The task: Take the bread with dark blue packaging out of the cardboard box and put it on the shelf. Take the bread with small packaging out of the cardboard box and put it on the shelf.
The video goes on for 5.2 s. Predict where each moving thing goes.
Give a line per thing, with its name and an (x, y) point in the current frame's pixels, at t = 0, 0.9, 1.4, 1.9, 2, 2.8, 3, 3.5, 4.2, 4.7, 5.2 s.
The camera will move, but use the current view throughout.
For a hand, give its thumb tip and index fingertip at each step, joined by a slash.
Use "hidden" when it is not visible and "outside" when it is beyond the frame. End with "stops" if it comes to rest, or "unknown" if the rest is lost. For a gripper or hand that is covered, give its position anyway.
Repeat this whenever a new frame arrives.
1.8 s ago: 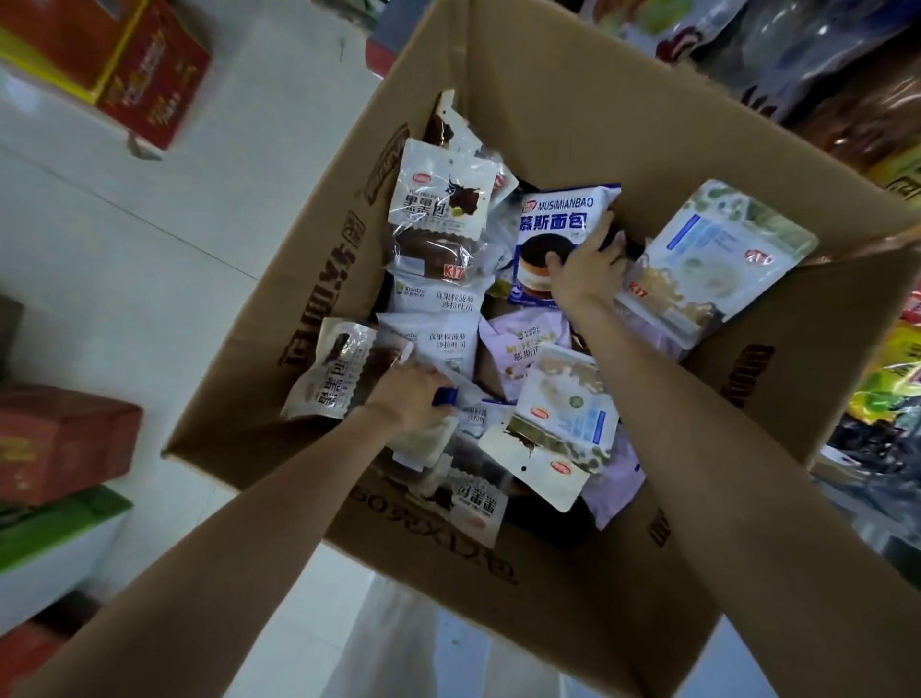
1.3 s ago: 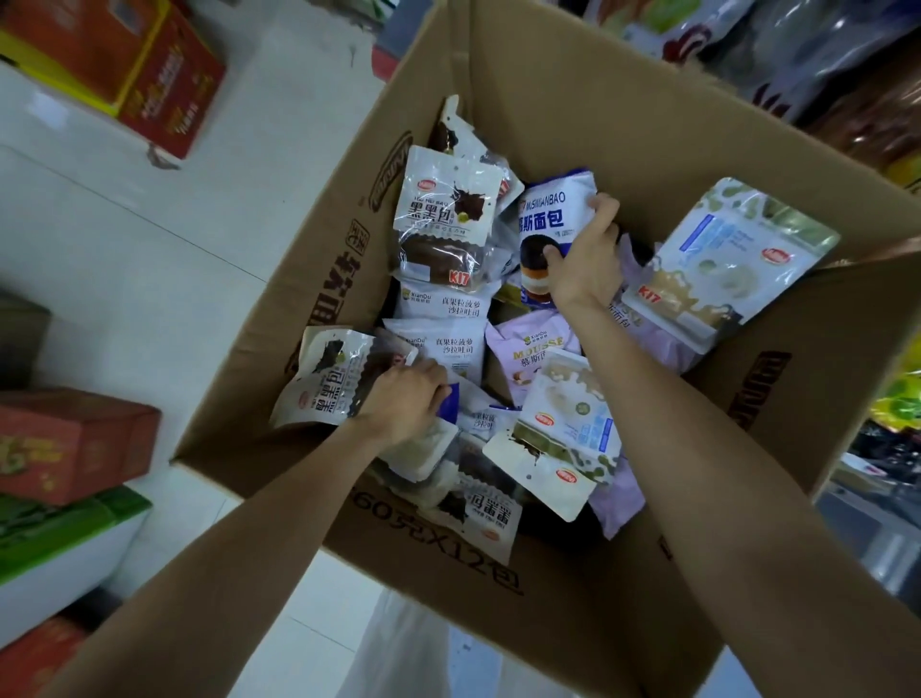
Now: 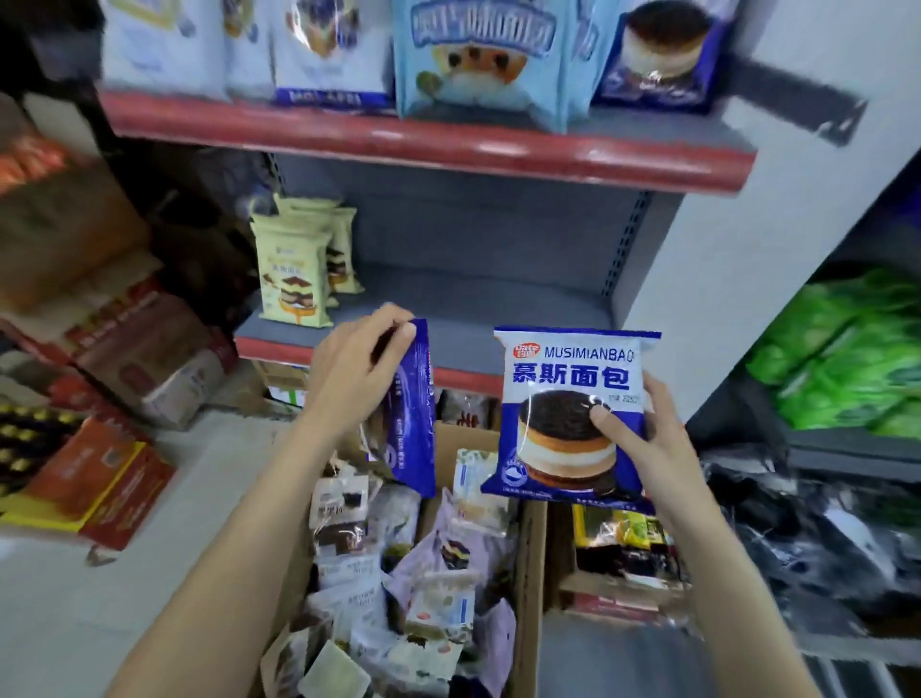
dark blue mousse bread pack: (570, 417) outside outside outside outside outside outside hidden hidden hidden hidden
dark blue mousse bread pack: (406, 407) (590, 182) (616, 145) outside outside (726, 33) (711, 92) stops
small white chocolate bread pack: (420, 659) (420, 659) (420, 659) (420, 659) (420, 659) (420, 659) (420, 659) (420, 659) (420, 659) (429, 633) (420, 629)
left hand: (408, 324)/(408, 330) outside/(569, 18) (545, 13)/(566, 31) (648, 56)/(630, 32) (651, 66)/(631, 28) (701, 57)/(699, 22) (630, 140)/(634, 145) (334, 541)/(341, 525) (349, 632)/(353, 619) (407, 629)/(400, 610) (390, 621)/(390, 621)
right hand: (596, 409)/(618, 364) (729, 14)/outside (819, 81)/(856, 10) outside outside (765, 62)/(776, 8) (702, 167)/(689, 149) (450, 514)/(442, 509) (457, 624)/(442, 587) (476, 635)/(449, 603) (457, 594)/(456, 597)

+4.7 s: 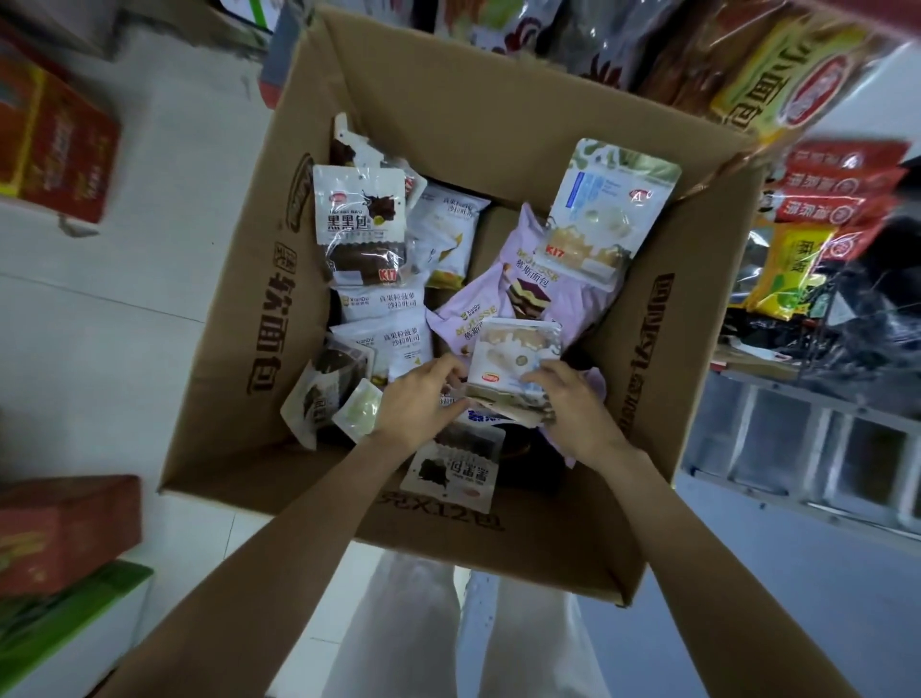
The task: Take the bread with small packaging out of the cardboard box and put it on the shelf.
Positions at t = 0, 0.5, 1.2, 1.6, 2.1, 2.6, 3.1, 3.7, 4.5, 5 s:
small light blue and white bread packs: (512, 363) (508, 361) (724, 258) outside outside outside stops
small white chocolate bread pack: (497, 407) (487, 404) (452, 283) hidden hidden outside outside outside stops
small light blue and white bread packs: (607, 209) (607, 209) (607, 209) (607, 209) (607, 209) (607, 209) (607, 209) (607, 209) (613, 209) (544, 252)
small white chocolate bread pack: (358, 410) (358, 410) (358, 410) (358, 410) (358, 410) (358, 410) (358, 410) (358, 410) (358, 410) (391, 436)
left hand: (468, 400)/(459, 378) (447, 391)/(446, 390) (408, 223)/(407, 220) unknown
right hand: (557, 415)/(523, 373) (541, 371)/(536, 371) (873, 225)/(845, 245) unknown

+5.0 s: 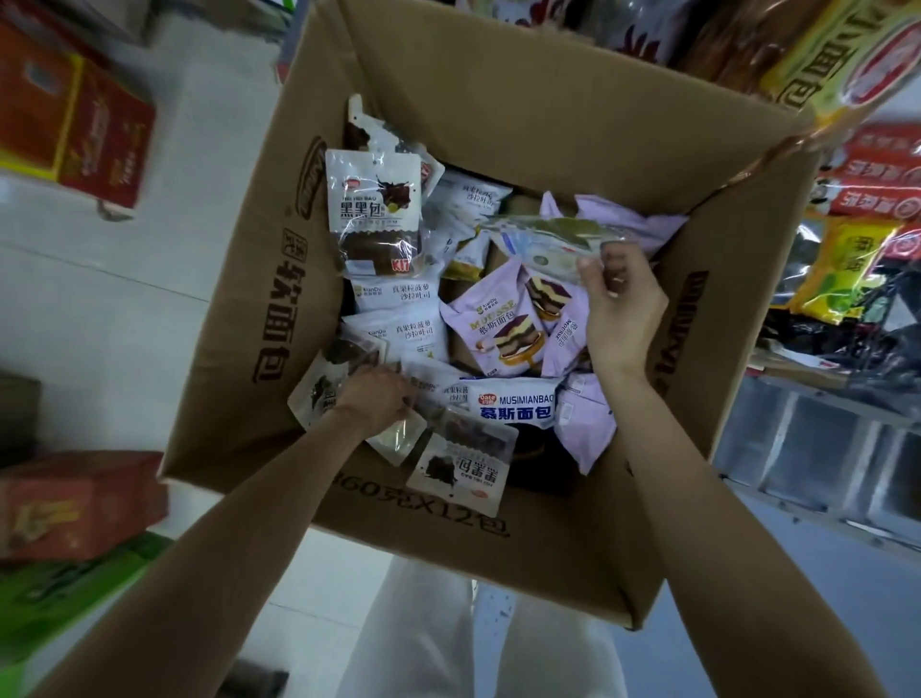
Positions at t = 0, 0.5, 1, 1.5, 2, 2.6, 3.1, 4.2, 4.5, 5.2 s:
small light blue and white bread packs: (561, 245) (609, 280) outside outside hidden hidden hidden hidden hidden hidden
small white chocolate bread pack: (399, 432) (425, 302) (539, 144) outside hidden outside outside stops
small white chocolate bread pack: (328, 381) hidden hidden hidden hidden hidden hidden (342, 380) (350, 380) outside
small white chocolate bread pack: (463, 461) (463, 461) (463, 461) (463, 461) (463, 461) (463, 461) (463, 461) (458, 481) (489, 476) outside
left hand: (411, 404)/(413, 393) (392, 305)/(387, 314) (386, 120)/(399, 144) outside outside outside outside (315, 404)/(320, 347) (320, 381)/(320, 374) outside
right hand: (589, 260)/(591, 270) (660, 291)/(666, 292) outside outside outside unknown

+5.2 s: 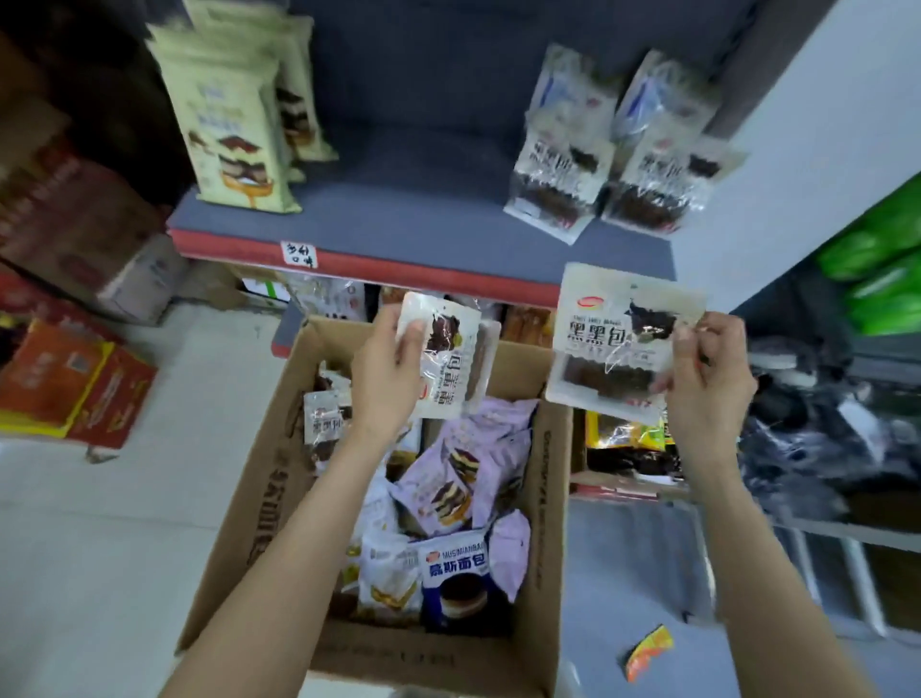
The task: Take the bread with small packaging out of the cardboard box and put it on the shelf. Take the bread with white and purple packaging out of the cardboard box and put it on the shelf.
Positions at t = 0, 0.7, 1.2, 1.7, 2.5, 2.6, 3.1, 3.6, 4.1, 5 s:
small white chocolate bread pack: (448, 355) (573, 186) (571, 216) (561, 204) (561, 204) (561, 204) (561, 204) (561, 204) hidden hidden
small white chocolate bread pack: (623, 343) (685, 181) (674, 169) (674, 169) (674, 169) (674, 169) (674, 169) (674, 169) (674, 169) hidden
small white chocolate bread pack: (325, 422) (325, 422) (325, 422) (325, 422) (356, 425) (352, 428) (353, 439) (482, 277) (573, 186) (571, 228)
small white chocolate bread pack: (332, 380) (332, 380) (332, 380) (332, 380) (330, 376) (334, 378) (412, 385) (662, 282) (693, 204) (661, 232)
left hand: (418, 319)/(420, 324) (581, 115)/(592, 101) (553, 202)/(565, 140) (342, 442)/(342, 429) (335, 435)/(332, 438) (331, 440)/(334, 445) (331, 439)/(325, 446) (444, 272)/(450, 278) (531, 184)/(541, 198) (442, 385)/(451, 386)
right hand: (683, 325)/(681, 330) (729, 181)/(733, 177) (680, 263)/(697, 225) (452, 428)/(443, 421) (329, 384)/(337, 369) (334, 384)/(339, 373) (437, 384)/(444, 389) (711, 276)/(718, 287) (742, 206)/(744, 212) (534, 412)/(521, 401)

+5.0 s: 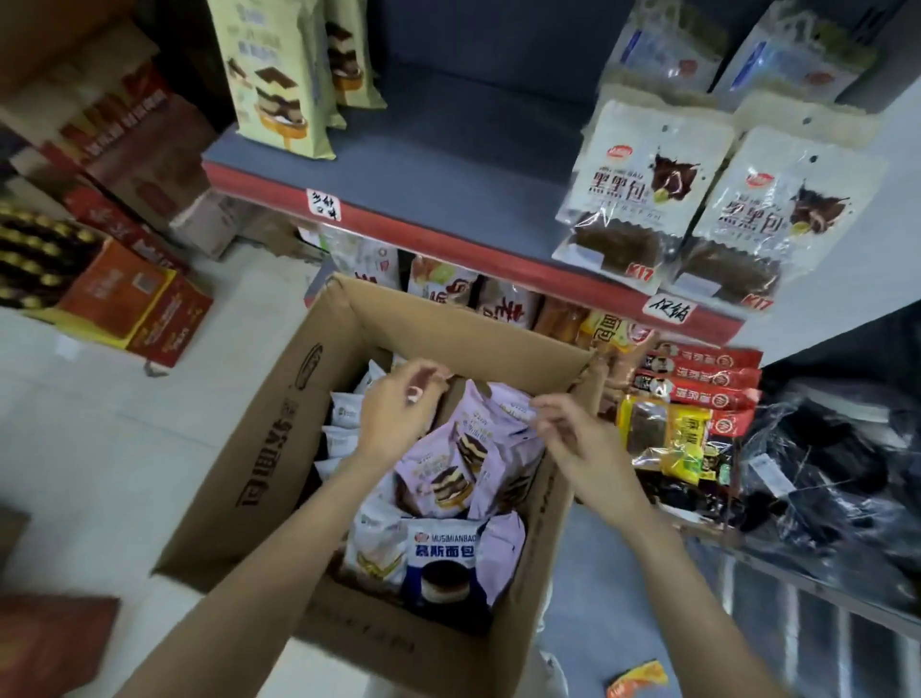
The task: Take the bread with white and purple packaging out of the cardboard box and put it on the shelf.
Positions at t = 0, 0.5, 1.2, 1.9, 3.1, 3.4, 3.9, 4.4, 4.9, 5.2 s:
dark blue mousse bread pack: (443, 566) (443, 566) (423, 562) (475, 497) hidden hidden hidden hidden hidden hidden
white toast bread pack: (377, 544) (377, 544) (378, 550) (365, 499) outside outside outside outside outside (514, 230)
left hand: (443, 371)/(452, 373) (363, 503)/(365, 477) (369, 531)/(383, 502) (342, 505)/(335, 502) unknown
right hand: (538, 421)/(526, 405) (436, 506)/(431, 487) (436, 559)/(430, 526) (490, 517)/(512, 486) unknown

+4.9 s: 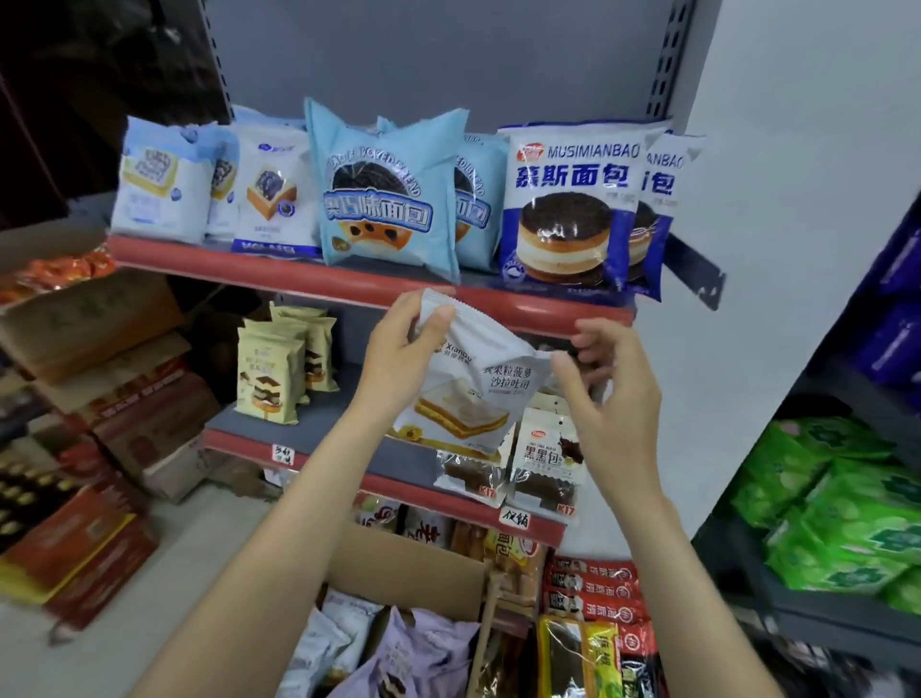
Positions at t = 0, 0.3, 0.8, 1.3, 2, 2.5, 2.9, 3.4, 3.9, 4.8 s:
white toast bread pack: (468, 381) (362, 469) (332, 409) (384, 350) (346, 395) stops
white toast bread pack: outside outside outside outside outside outside outside (245, 621) (250, 473) (335, 363)
white toast bread pack: outside outside outside outside outside (276, 692) outside (295, 567) (339, 403) (377, 340)
left hand: (449, 306)/(446, 328) (341, 400)/(333, 427) (303, 366)/(311, 369) (342, 416)/(339, 388) (276, 543)/(284, 542) outside/(257, 686) outside (226, 596)/(228, 595) (228, 432)/(237, 445) (318, 330)/(322, 335)
right hand: (556, 350)/(574, 324) (384, 483)/(432, 425) (348, 412)/(360, 403) (390, 371)/(411, 359) (324, 568)/(330, 565) (299, 688)/(311, 660) (293, 696)/(311, 678) (319, 559)/(328, 558) (376, 388)/(375, 393) (362, 372)/(379, 348)

